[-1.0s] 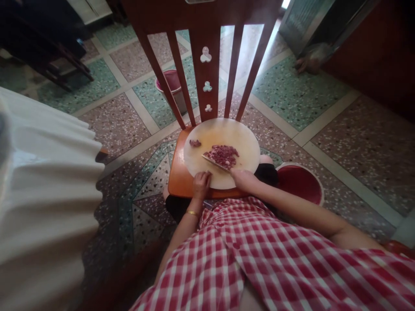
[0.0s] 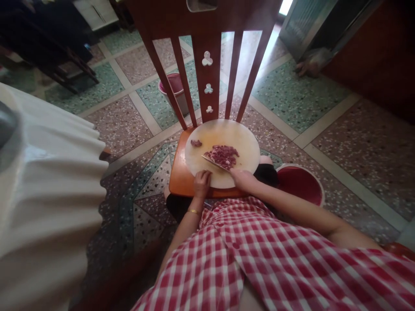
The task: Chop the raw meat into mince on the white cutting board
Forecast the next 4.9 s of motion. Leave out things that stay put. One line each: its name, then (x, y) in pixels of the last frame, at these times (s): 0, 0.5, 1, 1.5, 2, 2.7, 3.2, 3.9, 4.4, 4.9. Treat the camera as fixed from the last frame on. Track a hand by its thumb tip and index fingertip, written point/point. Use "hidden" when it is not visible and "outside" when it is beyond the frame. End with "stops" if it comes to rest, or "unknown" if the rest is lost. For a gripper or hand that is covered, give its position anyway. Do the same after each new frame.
kitchen knife: (217, 163) (198, 164) (218, 159) (210, 165) (220, 160) (218, 162) (218, 162) (217, 163) (220, 165) (224, 167)
left hand: (209, 175)/(211, 172) (209, 176)/(210, 174) (212, 174)/(214, 171) (212, 173)/(212, 172) (210, 175)/(211, 171) (211, 171)/(212, 170) (211, 171)/(211, 169) (214, 170)/(213, 169) (214, 169)/(213, 169) (193, 148)/(198, 146)
right hand: (234, 178)/(231, 176) (214, 174)/(212, 174) (231, 170)/(230, 164) (226, 177)/(224, 176) (233, 173)/(232, 171) (231, 174)/(231, 174) (230, 175)/(231, 174) (227, 175)/(228, 175) (232, 172)/(232, 171) (238, 176)/(238, 176)

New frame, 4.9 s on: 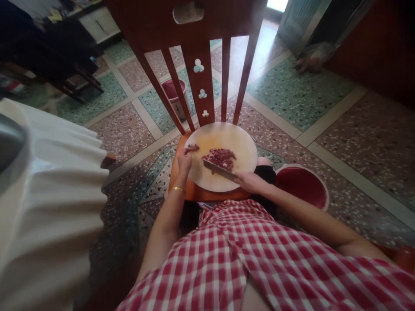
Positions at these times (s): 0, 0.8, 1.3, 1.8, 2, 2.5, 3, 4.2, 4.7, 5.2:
kitchen knife: (220, 171) (220, 162) (215, 168) (212, 170) (209, 172) (204, 171) (206, 173) (196, 168) (207, 172) (211, 159)
small chunk of raw meat: (192, 149) (195, 154) (208, 175) (209, 175) (210, 176) hidden hidden hidden (207, 173) (205, 173)
left hand: (190, 153)/(195, 151) (198, 155)/(198, 155) (211, 179)/(208, 173) stops
right hand: (234, 180)/(235, 180) (232, 173)/(232, 171) (229, 180)/(229, 180) (226, 182)/(227, 181) (226, 184)/(225, 182) (220, 179)/(217, 176) (222, 182)/(220, 180) (212, 178)/(212, 177) (221, 180)/(219, 177) (223, 172)/(225, 170)

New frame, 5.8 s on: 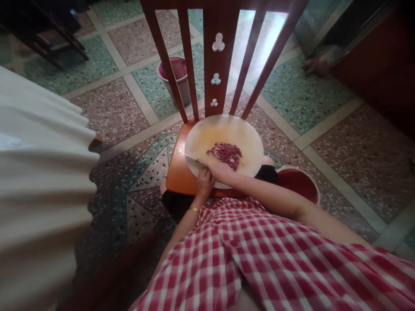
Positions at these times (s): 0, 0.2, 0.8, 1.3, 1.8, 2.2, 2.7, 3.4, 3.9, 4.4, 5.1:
kitchen knife: (197, 160) (204, 162) (223, 163) (223, 158) (227, 167) (224, 170) (225, 170) (214, 166) (199, 161) (212, 166) (214, 167)
left hand: (213, 173)/(214, 171) (214, 172)/(214, 171) (214, 176)/(215, 171) (215, 177)/(215, 173) (214, 169)/(209, 169) (206, 166)/(205, 165) (213, 173)/(214, 169) stops
right hand: (212, 169)/(211, 168) (223, 172)/(220, 169) (238, 177)/(237, 174) (238, 171)/(236, 166) (241, 180)/(239, 177) (240, 184)/(238, 181) (244, 187)/(240, 184) (232, 180)/(230, 178) (218, 173)/(212, 166) (229, 179)/(226, 175) (235, 181)/(231, 177)

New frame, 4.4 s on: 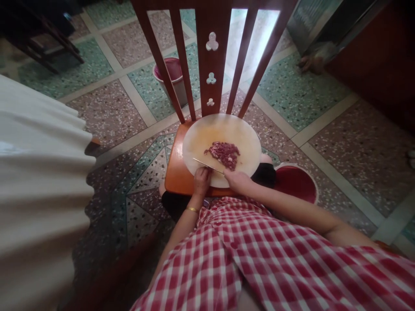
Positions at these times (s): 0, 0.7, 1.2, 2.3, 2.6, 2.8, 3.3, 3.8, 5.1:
kitchen knife: (209, 166) (212, 166) (200, 162) (214, 160) (206, 166) (199, 163) (214, 159) (194, 160) (207, 167)
right hand: (227, 177)/(223, 174) (233, 179)/(229, 176) (222, 175)/(216, 168) (233, 172)/(230, 169) (225, 177)/(220, 173) (219, 173)/(212, 168) (233, 173)/(229, 170) (212, 170)/(206, 166) (226, 176)/(223, 173)

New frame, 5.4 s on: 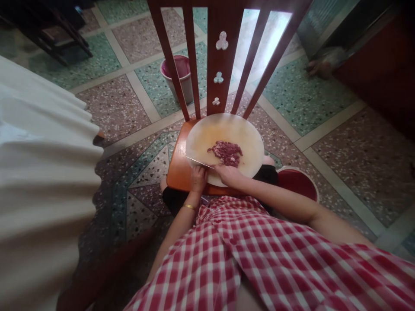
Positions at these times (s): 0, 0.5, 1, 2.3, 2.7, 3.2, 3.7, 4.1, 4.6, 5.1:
kitchen knife: (200, 162) (215, 157) (216, 155) (217, 161) (218, 152) (219, 163) (220, 165) (216, 173) (209, 169) (221, 154)
small chunk of raw meat: hidden (205, 168) (210, 164) (213, 165) (212, 171) (211, 169) (213, 174) (214, 172) (215, 169) (217, 167)
left hand: (206, 170)/(207, 169) (205, 168)/(205, 166) (206, 172)/(206, 169) (213, 170)/(215, 165) (211, 178)/(215, 172) (208, 174)/(212, 169) (210, 178)/(215, 171) (212, 177)/(214, 174) stops
right hand: (220, 172)/(214, 168) (230, 170)/(229, 168) (232, 169)/(230, 167) (230, 173)/(230, 173) (231, 164)/(231, 163) (232, 175)/(232, 174) (234, 179)/(234, 177) (237, 186)/(233, 184) (226, 179)/(222, 175) (233, 166)/(233, 163)

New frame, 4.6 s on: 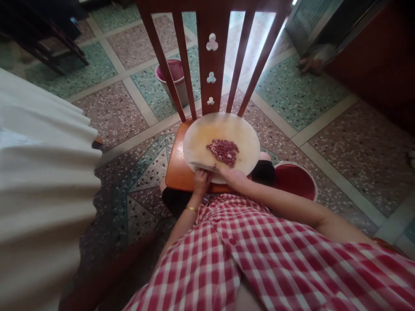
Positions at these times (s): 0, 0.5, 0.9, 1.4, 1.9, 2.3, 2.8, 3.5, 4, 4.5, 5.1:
kitchen knife: (206, 167) (217, 151) (211, 161) (198, 163) (209, 145) (215, 168) (200, 166) (208, 165) (206, 145) (218, 162) (217, 169)
right hand: (223, 175)/(220, 172) (230, 163)/(229, 160) (230, 172)/(227, 169) (217, 168)/(216, 167) (222, 155)/(222, 153) (235, 180)/(231, 176) (219, 173)/(217, 171) (227, 169)/(224, 168) (222, 155)/(220, 152) (234, 173)/(233, 172) (236, 184)/(232, 182)

